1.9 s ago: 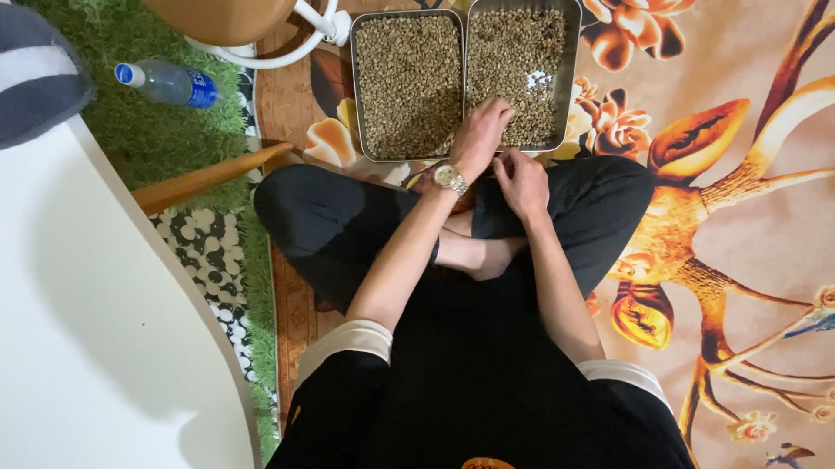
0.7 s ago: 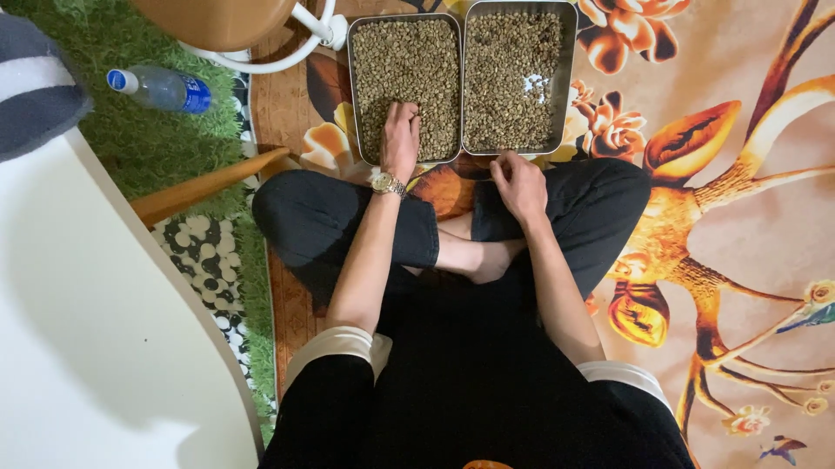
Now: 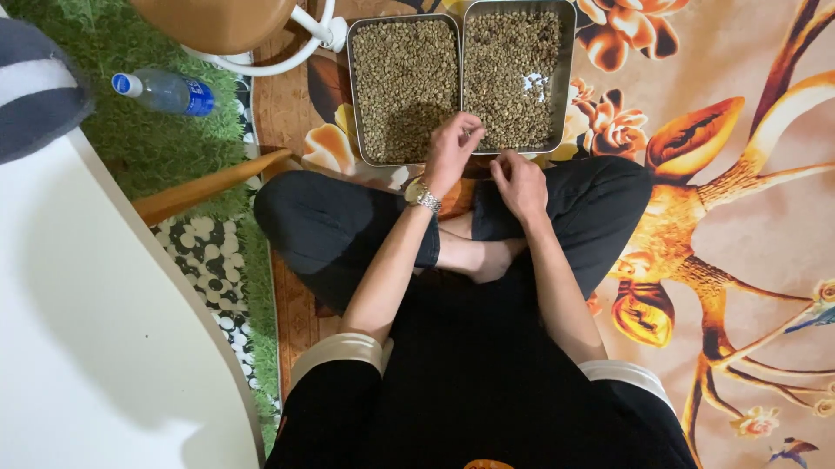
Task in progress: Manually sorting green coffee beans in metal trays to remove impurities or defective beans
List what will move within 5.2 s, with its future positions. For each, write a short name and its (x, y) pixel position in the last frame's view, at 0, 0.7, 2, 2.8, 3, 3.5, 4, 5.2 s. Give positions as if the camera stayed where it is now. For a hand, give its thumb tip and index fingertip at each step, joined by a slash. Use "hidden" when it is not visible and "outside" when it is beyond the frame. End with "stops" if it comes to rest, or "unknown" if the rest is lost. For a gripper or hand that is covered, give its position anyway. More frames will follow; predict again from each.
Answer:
left hand: (481, 129)/(478, 122) (429, 114)/(431, 110) (421, 109)/(429, 106) (483, 122)/(488, 112) (422, 108)/(420, 99) (420, 104)/(418, 100) (417, 107)/(410, 102) (440, 103)/(434, 107)

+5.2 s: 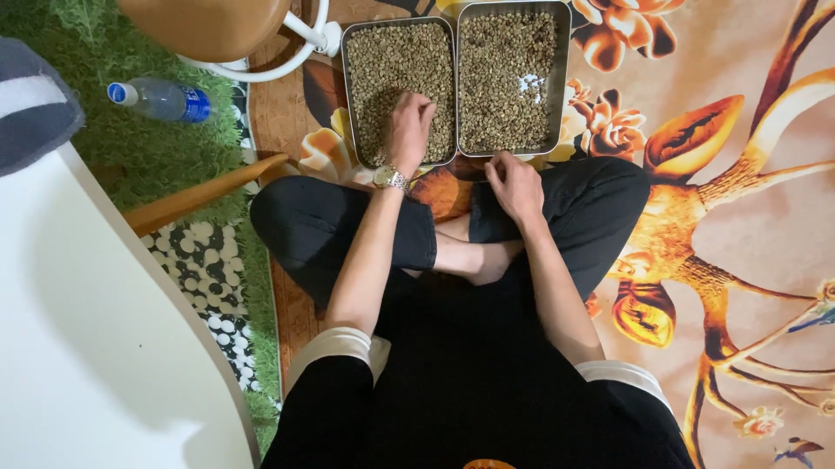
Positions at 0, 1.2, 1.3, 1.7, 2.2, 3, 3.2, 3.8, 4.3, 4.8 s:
left hand: (435, 103)/(429, 107) (406, 120)/(407, 96) (404, 123)/(405, 102) (409, 126)/(411, 110) (418, 126)/(418, 116) (406, 117)/(403, 116) (412, 121)/(409, 114) (415, 125)/(414, 119) (477, 122)/(474, 117) (405, 124)/(404, 119)

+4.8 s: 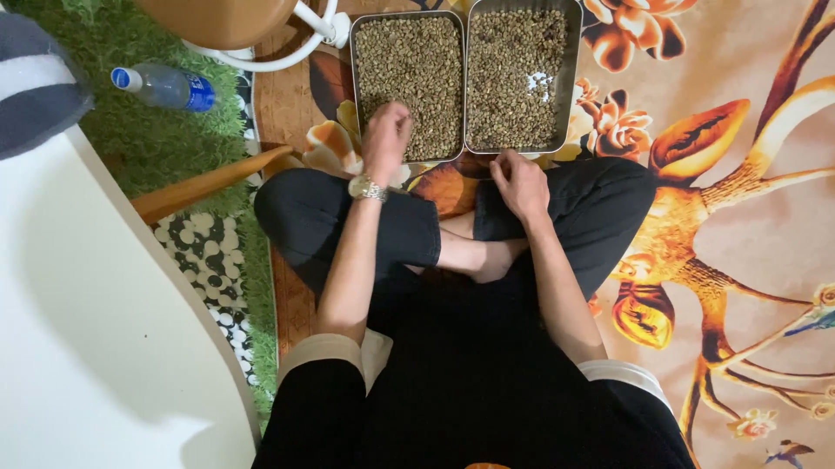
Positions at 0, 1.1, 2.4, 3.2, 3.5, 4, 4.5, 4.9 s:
left hand: (411, 119)/(410, 113) (400, 102)/(396, 98) (399, 102)/(396, 95) (430, 114)/(427, 114) (499, 127)/(490, 126) (445, 146)/(439, 149) (414, 117)/(420, 99) (411, 121)/(414, 113)

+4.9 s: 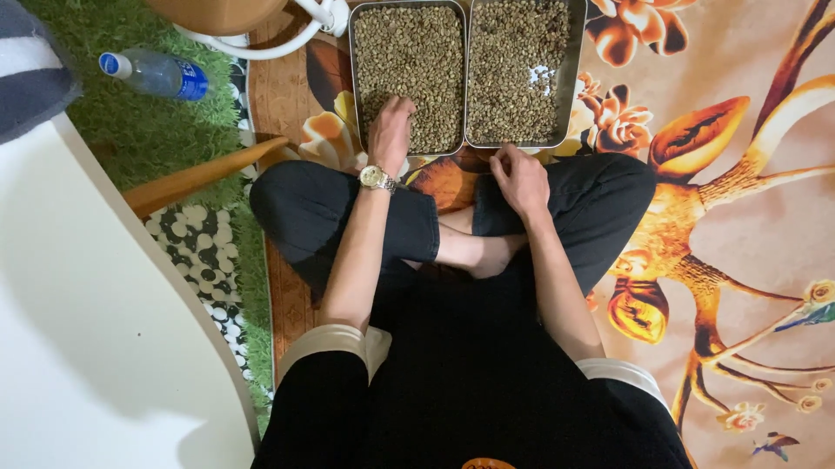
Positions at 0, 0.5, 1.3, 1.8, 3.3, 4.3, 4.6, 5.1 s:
left hand: (410, 116)/(412, 108) (413, 121)/(416, 113) (415, 121)/(417, 120) (416, 121)/(415, 122) (443, 126)/(429, 125) (402, 129)/(395, 112) (400, 125)/(395, 111) (396, 116)/(400, 118)

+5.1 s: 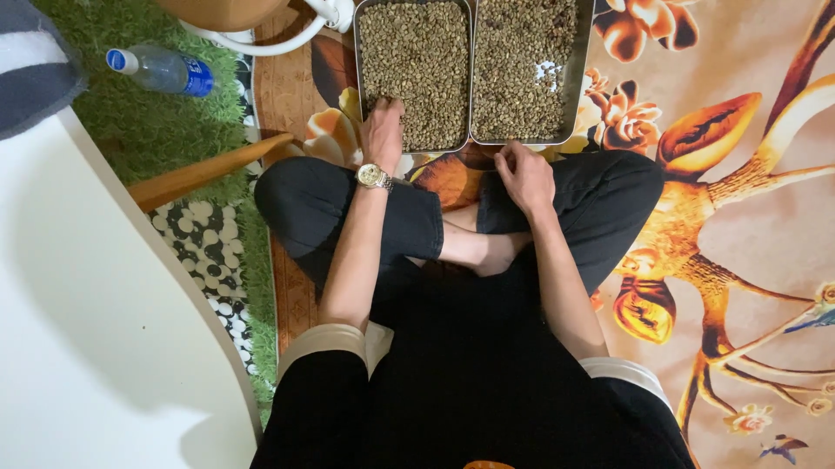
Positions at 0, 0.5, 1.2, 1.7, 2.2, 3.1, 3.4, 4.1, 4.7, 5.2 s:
left hand: (399, 112)/(403, 114) (402, 124)/(401, 119) (409, 121)/(407, 120) (498, 123)/(497, 123) (421, 119)/(415, 117) (400, 130)/(407, 107) (410, 117)/(409, 117) (408, 123)/(411, 106) (418, 126)/(416, 124) (419, 127)/(414, 127)
right hand: (499, 157)/(503, 160) (499, 157)/(503, 161) (497, 159)/(502, 161) (495, 159)/(500, 161) (449, 132)/(453, 119) (416, 148)/(403, 118) (427, 157)/(419, 126) (431, 165)/(427, 143) (431, 152)/(426, 131) (429, 156)/(423, 133)

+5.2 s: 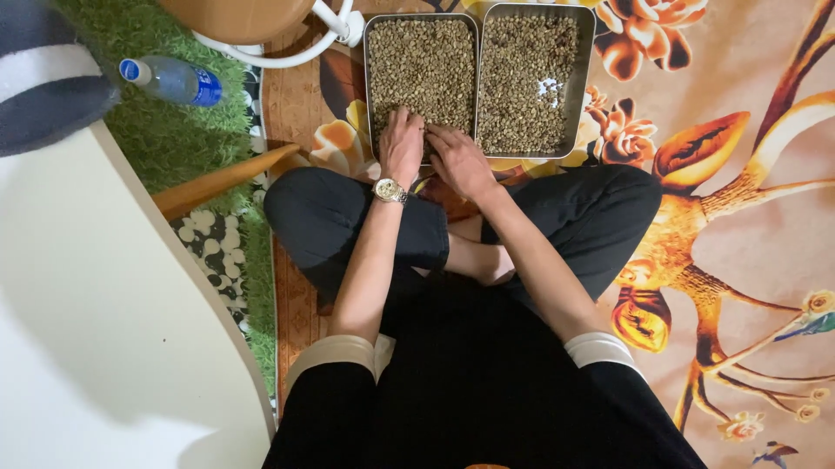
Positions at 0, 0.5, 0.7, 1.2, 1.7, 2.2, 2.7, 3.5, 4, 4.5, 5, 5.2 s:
left hand: (421, 129)/(416, 129) (441, 143)/(430, 134) (436, 142)/(428, 134) (435, 141)/(429, 136) (429, 140)/(426, 135) (430, 137)/(426, 135) (442, 131)/(434, 137) stops
right hand: (432, 158)/(427, 135) (502, 140)/(499, 132) (547, 139)/(567, 113) (566, 130)/(574, 113) (568, 133)/(573, 116) (544, 131)/(563, 108) (518, 136)/(516, 126) (512, 126)/(525, 105) (511, 125)/(512, 111) (491, 137)/(491, 128) (518, 130)/(523, 124) (524, 135)/(524, 121)

